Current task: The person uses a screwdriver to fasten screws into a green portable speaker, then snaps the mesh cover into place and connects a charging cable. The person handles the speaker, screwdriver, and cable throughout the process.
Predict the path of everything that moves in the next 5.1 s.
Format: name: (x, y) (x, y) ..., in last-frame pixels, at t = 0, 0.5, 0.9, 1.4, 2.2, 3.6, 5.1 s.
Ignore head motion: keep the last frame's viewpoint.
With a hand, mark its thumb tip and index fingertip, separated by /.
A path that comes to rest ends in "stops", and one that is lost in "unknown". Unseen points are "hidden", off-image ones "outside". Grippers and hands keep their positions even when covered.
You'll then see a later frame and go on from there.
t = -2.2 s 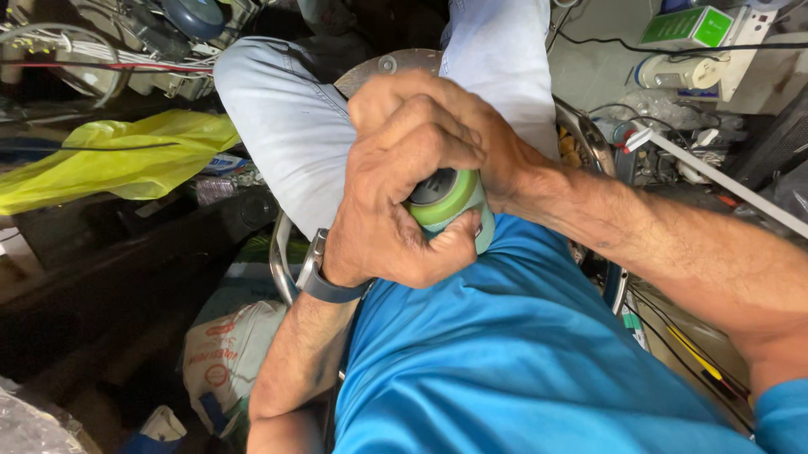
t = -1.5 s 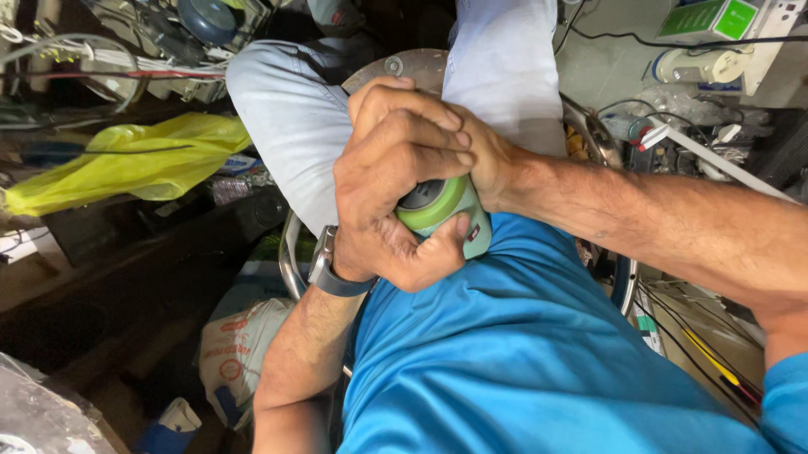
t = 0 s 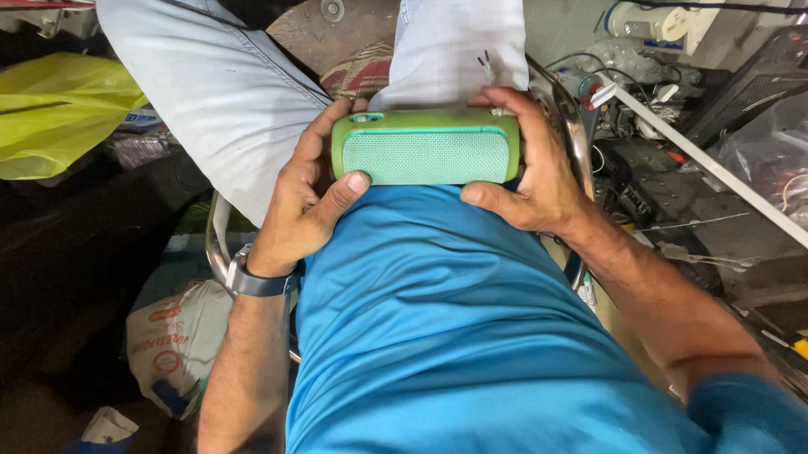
green portable speaker: (425, 149) (422, 150) (421, 165) hidden hidden hidden hidden
left hand: (368, 178)/(347, 97) (384, 188)/(341, 118) (377, 219)/(310, 105) unknown
right hand: (474, 188)/(491, 89) (464, 184)/(492, 103) (479, 221)/(532, 77) unknown

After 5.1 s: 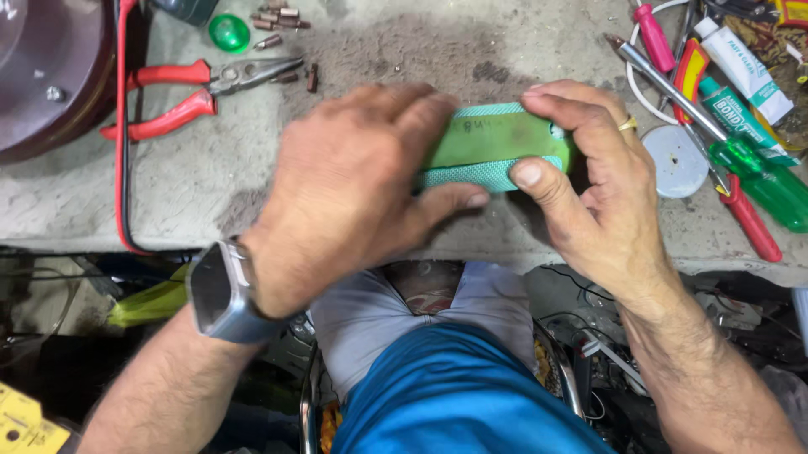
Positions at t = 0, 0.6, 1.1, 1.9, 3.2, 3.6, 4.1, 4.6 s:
green portable speaker: (467, 149) (449, 148) (435, 142) (456, 150) (482, 10) (437, 40) (428, 59) (429, 67)
left hand: (483, 202)/(451, 97) (449, 209)/(398, 98) (414, 182)/(366, 89) (402, 211)/(356, 104) (521, 72)/outside (446, 82)/(446, 9) (442, 86)/(474, 14) (437, 113)/(459, 0)
right hand: (510, 163)/(532, 94) (453, 183)/(482, 101) (446, 171)/(477, 88) (511, 197)/(526, 57) (440, 185)/(477, 164) (429, 287)/(454, 224) (502, 200)/(519, 191) (483, 208)/(502, 202)

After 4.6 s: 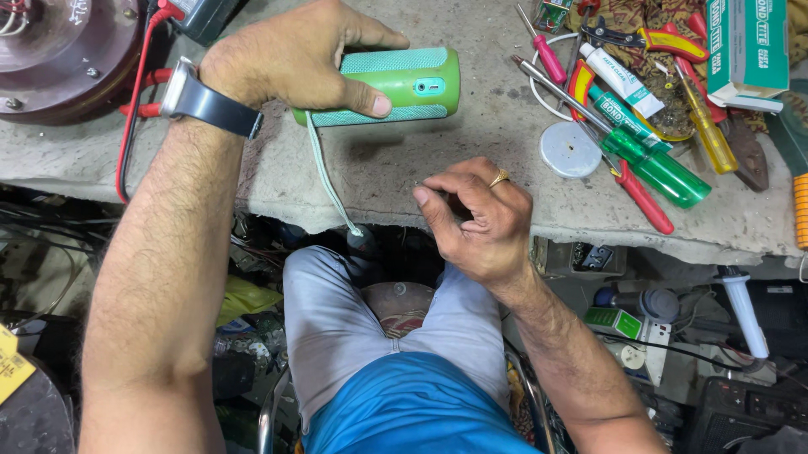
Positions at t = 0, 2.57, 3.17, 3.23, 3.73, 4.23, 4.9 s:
black charging cable: (650, 346) (650, 346) (650, 346) (650, 346) (673, 351) (656, 353) (626, 356)
left hand: (384, 119)/(402, 40) (396, 316)/(355, 325) (375, 321)/(353, 327) (385, 319)/(367, 321) (388, 295)/(375, 293) (359, 315)/(348, 310) (530, 331)/(526, 297)
right hand: (419, 192)/(432, 185) (522, 329)/(520, 329) (521, 305)/(512, 293) (516, 298)/(507, 286) (550, 316)/(548, 308) unknown

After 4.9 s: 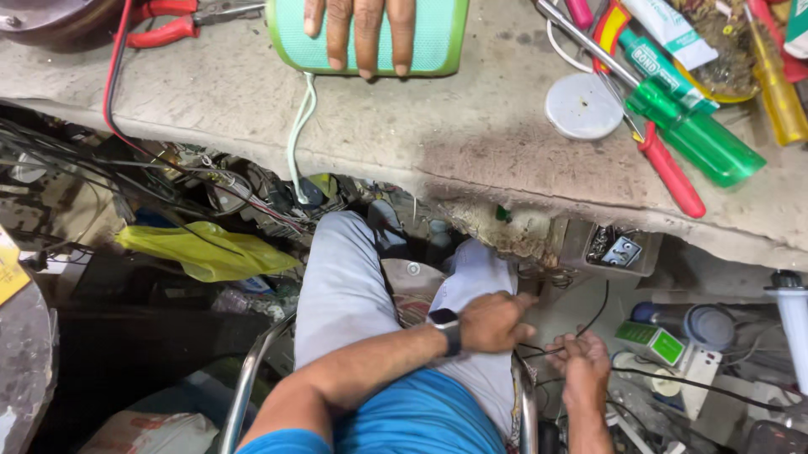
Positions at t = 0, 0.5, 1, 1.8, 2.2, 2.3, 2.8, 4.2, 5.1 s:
green portable speaker: (367, 33) (367, 33) (367, 33) (367, 33) (426, 4) outside outside outside (389, 14)
black charging cable: (619, 370) (573, 370) (622, 355) (401, 271) (422, 78) (416, 36) outside outside (391, 95)
left hand: (538, 333)/(540, 296) (591, 288)/(595, 287) (579, 328)/(556, 311) (439, 232)/(460, 178) (413, 68)/outside (417, 62)/outside (422, 65)/outside (424, 57)/outside (343, 77)/outside
right hand: (564, 316)/(571, 304) (550, 403)/(557, 384) outside (458, 295)/(461, 265) (497, 115)/(520, 109) (494, 83)/(511, 81) (456, 57)/(479, 78) (451, 41)/(482, 59) (459, 86)/outside

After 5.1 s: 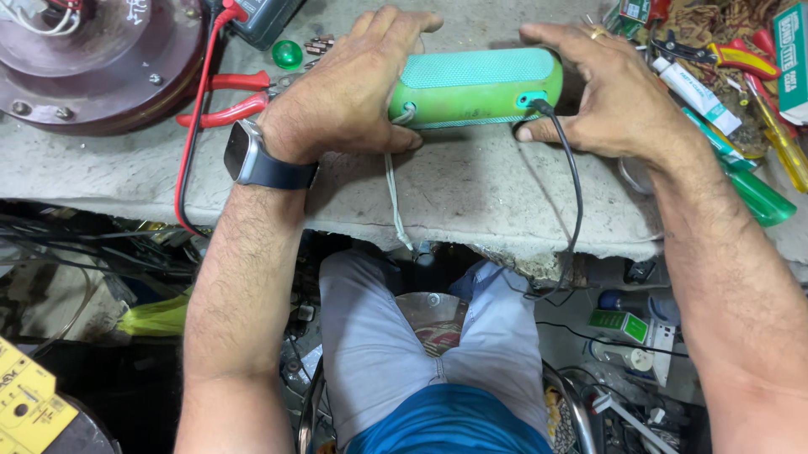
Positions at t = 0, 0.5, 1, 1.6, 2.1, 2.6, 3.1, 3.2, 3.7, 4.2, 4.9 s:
green portable speaker: (470, 87) (471, 89) (494, 65) (483, 72) (484, 76) (497, 69) outside outside outside (509, 93) (508, 86)
left hand: (410, 140)/(431, 18) (409, 138)/(420, 42) (425, 116)/(422, 15) (412, 123)/(420, 28) (410, 123)/(421, 29) (423, 88)/outside outside (596, 22)/outside (502, 99)/outside (452, 139)/outside (447, 131)/outside
right hand: (523, 145)/(532, 27) (523, 143)/(527, 46) (550, 122)/(557, 24) (533, 131)/(551, 32) (531, 142)/(548, 46) (530, 165)/(542, 40) (513, 153)/outside (524, 135)/outside (570, 104)/outside (607, 42)/(609, 18) (633, 53)/(655, 8)

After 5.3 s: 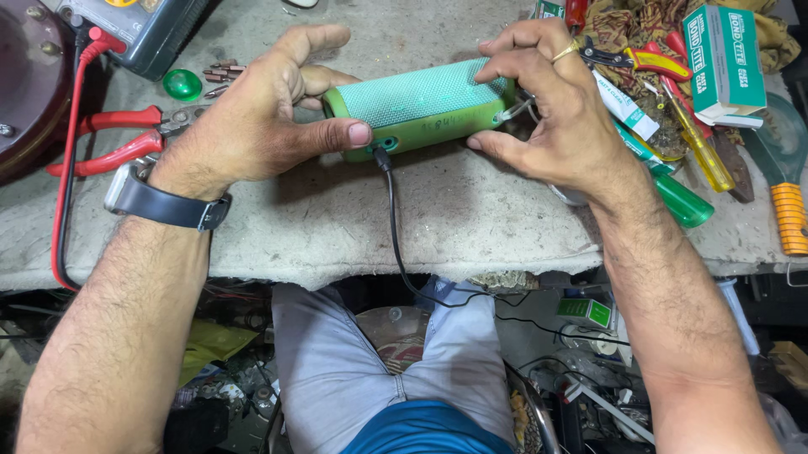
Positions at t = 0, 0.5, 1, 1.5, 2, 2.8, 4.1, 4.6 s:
left hand: (365, 139)/(345, 29) (363, 134)/(345, 35) (363, 132)/(353, 45) (360, 188)/(360, 70) (361, 177)/(361, 66) stops
right hand: (470, 148)/(479, 82) (469, 141)/(475, 86) (465, 142)/(472, 81) (460, 140)/(474, 84) (460, 142)/(474, 81) (462, 140)/(474, 80) (488, 106)/(474, 40) (481, 113)/(475, 46)

